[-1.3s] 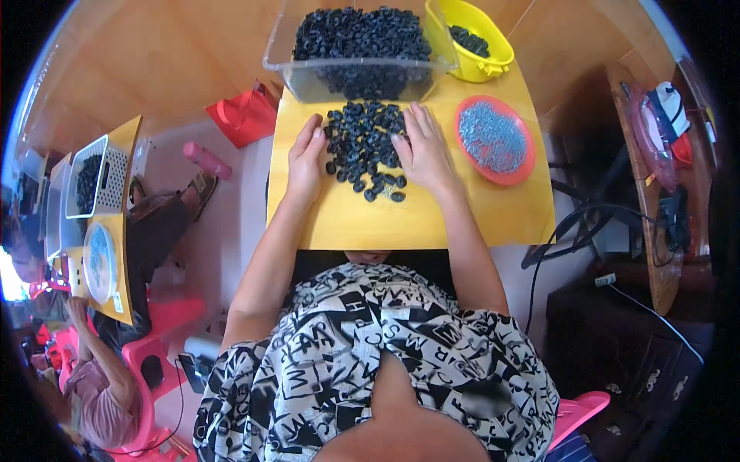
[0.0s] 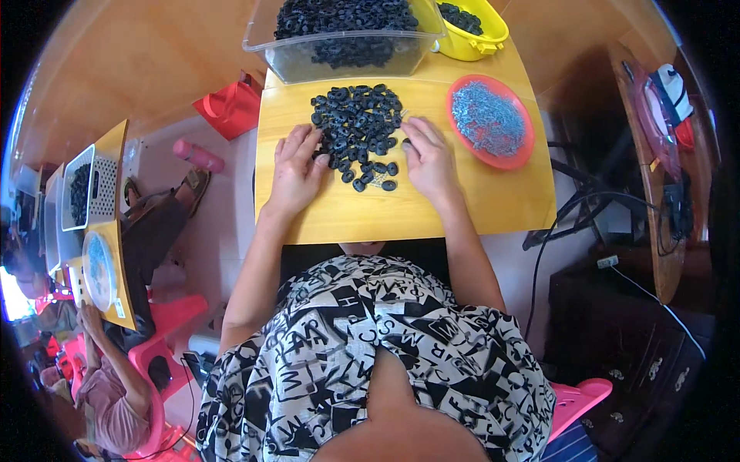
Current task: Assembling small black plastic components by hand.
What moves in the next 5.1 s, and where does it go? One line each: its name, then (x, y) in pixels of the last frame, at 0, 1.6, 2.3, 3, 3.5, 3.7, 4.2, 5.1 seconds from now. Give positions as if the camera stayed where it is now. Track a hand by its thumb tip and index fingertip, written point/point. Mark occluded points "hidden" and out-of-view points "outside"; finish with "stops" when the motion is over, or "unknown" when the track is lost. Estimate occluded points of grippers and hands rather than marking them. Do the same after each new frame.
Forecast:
small black oval plastic part: hidden (335, 168) (328, 161) (353, 192) (357, 174) (357, 177) (352, 179) (341, 172)
left hand: (324, 159)/(321, 133) (329, 177)/(332, 160) (328, 170)/(328, 154) (349, 196)/(352, 182) (358, 181)/(363, 168) (356, 183)/(361, 169) (352, 186)/(358, 173) (337, 178)/(343, 163)
right hand: (409, 146)/(406, 127) (375, 158)/(375, 149) (420, 149)/(421, 142) (414, 158)/(414, 151) (396, 175)/(393, 170) (375, 178)/(372, 172) (361, 183)/(359, 178) (395, 120)/(401, 117)

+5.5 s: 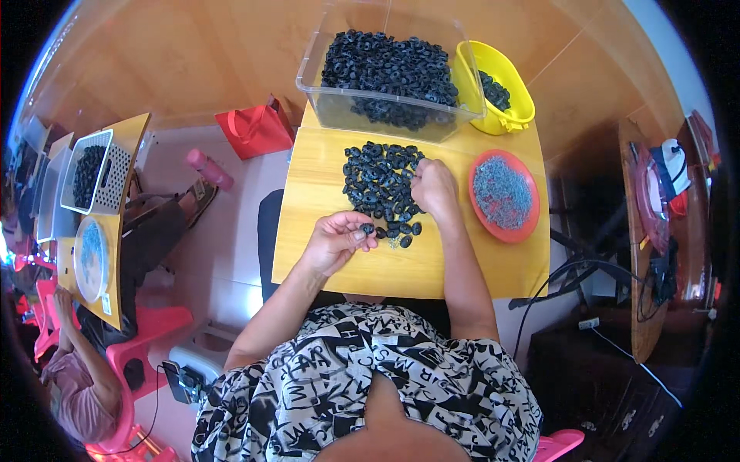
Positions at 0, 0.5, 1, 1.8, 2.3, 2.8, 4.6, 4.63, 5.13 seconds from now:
left hand: (363, 234)/(369, 221) (353, 221)/(361, 208) (360, 225)/(365, 214) (361, 224)/(369, 214) (365, 225)/(370, 216) (367, 227)/(371, 218) (368, 232)/(371, 217) (369, 231)/(372, 216) (350, 204)/(351, 192)
right hand: (420, 181)/(423, 177) (380, 223)/(375, 215) (381, 226)/(378, 220) (381, 226)/(379, 221) (380, 227)/(380, 223) (377, 229)/(378, 225) (501, 137)/(511, 130) (501, 138)/(512, 131) (489, 202)/(492, 191)

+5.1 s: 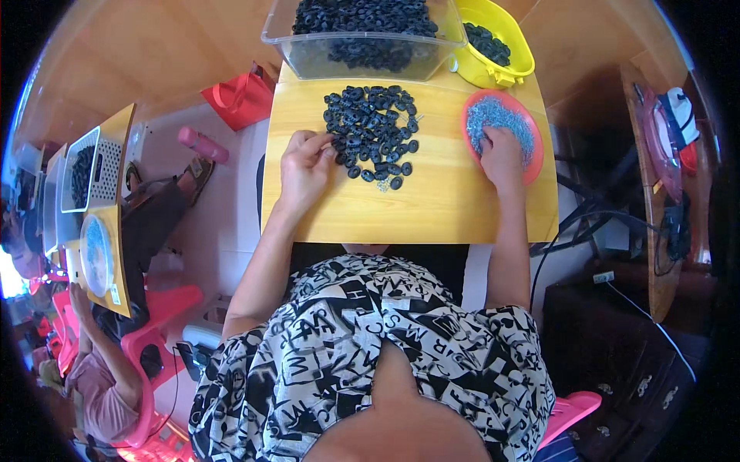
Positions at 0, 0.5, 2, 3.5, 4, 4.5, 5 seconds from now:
small black oval plastic part: hidden hidden (333, 154) (332, 156) (336, 154) (341, 158) (347, 163)
left hand: (332, 152)/(332, 140) (346, 149)/(346, 143) (329, 161)/(331, 146) (327, 161)/(331, 147) (330, 159)/(335, 149) (333, 161)/(337, 151) (343, 167)/(346, 156)
right hand: (484, 141)/(486, 130) (489, 141)/(492, 135) (497, 160)/(498, 155) (500, 164)/(504, 163) (483, 157)/(480, 152) (360, 160)/(356, 155) (362, 162)/(360, 159)

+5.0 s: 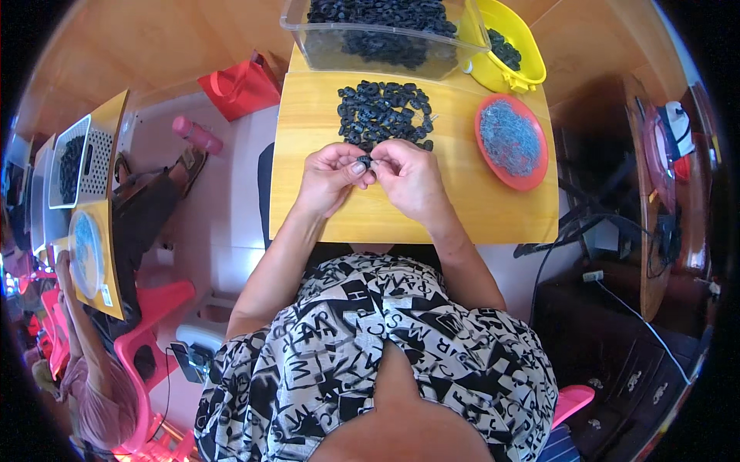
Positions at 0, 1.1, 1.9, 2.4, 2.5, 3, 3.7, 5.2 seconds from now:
small black oval plastic part: (364, 162) (333, 140) (339, 143) (349, 147) (351, 148) (358, 153) (366, 160) (376, 164)
left hand: (361, 166)/(363, 154) (325, 146)/(329, 136) (330, 148)/(336, 140) (340, 151)/(346, 142) (341, 151)/(348, 143) (346, 155)/(353, 144) (365, 162)/(366, 155) (369, 169)/(375, 155)
right hand: (381, 162)/(379, 159) (427, 131)/(424, 123) (415, 130)/(414, 129) (399, 142)/(388, 139) (381, 150)/(373, 145) (372, 157)/(367, 152) (375, 161)/(377, 159) (391, 165)/(387, 163)

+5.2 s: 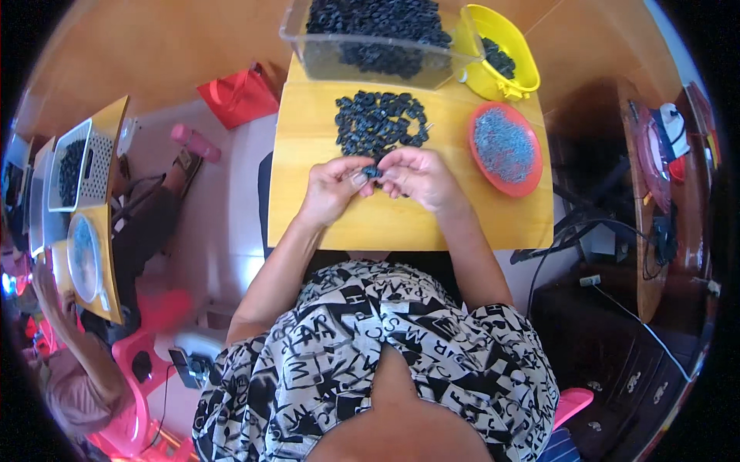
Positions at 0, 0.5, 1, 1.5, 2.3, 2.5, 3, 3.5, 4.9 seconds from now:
small black oval plastic part: (372, 172) (385, 162) hidden hidden hidden hidden hidden hidden hidden
small black oval plastic part: hidden hidden hidden hidden hidden (353, 143) (351, 172) (360, 180) (339, 164)
left hand: (366, 177)/(372, 163) (373, 182)/(374, 160) (332, 159)/(329, 146) (335, 159)/(334, 147) (364, 149)/(368, 139) (349, 145)/(356, 137) (353, 180)/(351, 167) (363, 188)/(364, 172) (334, 171)/(336, 160)
right hand: (387, 172)/(383, 170) (399, 161)/(396, 161) (519, 71)/(515, 73) (491, 159)/(493, 147) (494, 156)/(494, 154) (498, 153)/(501, 152) (414, 169)/(413, 163) (372, 183)/(371, 183) (397, 151)/(400, 147)

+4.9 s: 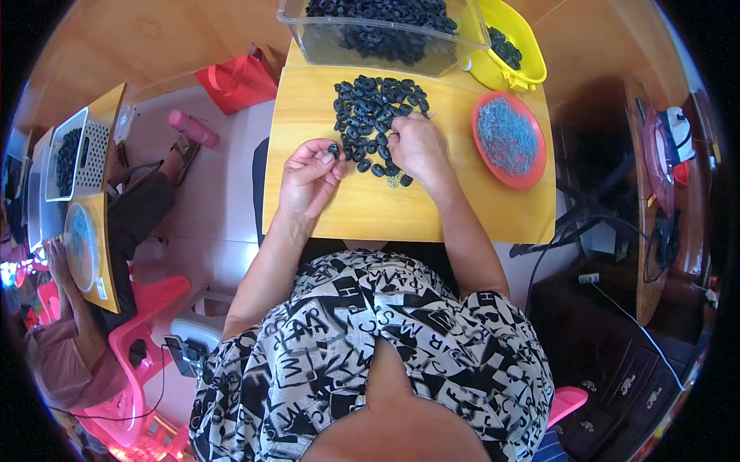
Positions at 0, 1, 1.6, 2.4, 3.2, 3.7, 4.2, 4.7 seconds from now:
small black oval plastic part: (334, 150) (348, 158) (356, 165) (361, 171) (361, 164) (442, 121) hidden hidden
left hand: (329, 157)/(331, 147) (345, 166)/(347, 151) (355, 168)/(356, 158) (361, 176)/(363, 169) (358, 169)/(362, 161) (361, 176)/(361, 154) (345, 163)/(347, 151) (325, 131)/(328, 116)
right hand: (396, 138)/(399, 134) (372, 155)/(367, 147) (364, 164)/(365, 160) (372, 172)/(370, 171) (372, 162)/(367, 166) (458, 124)/(452, 129) (508, 106)/(507, 105) (487, 139)/(491, 137)

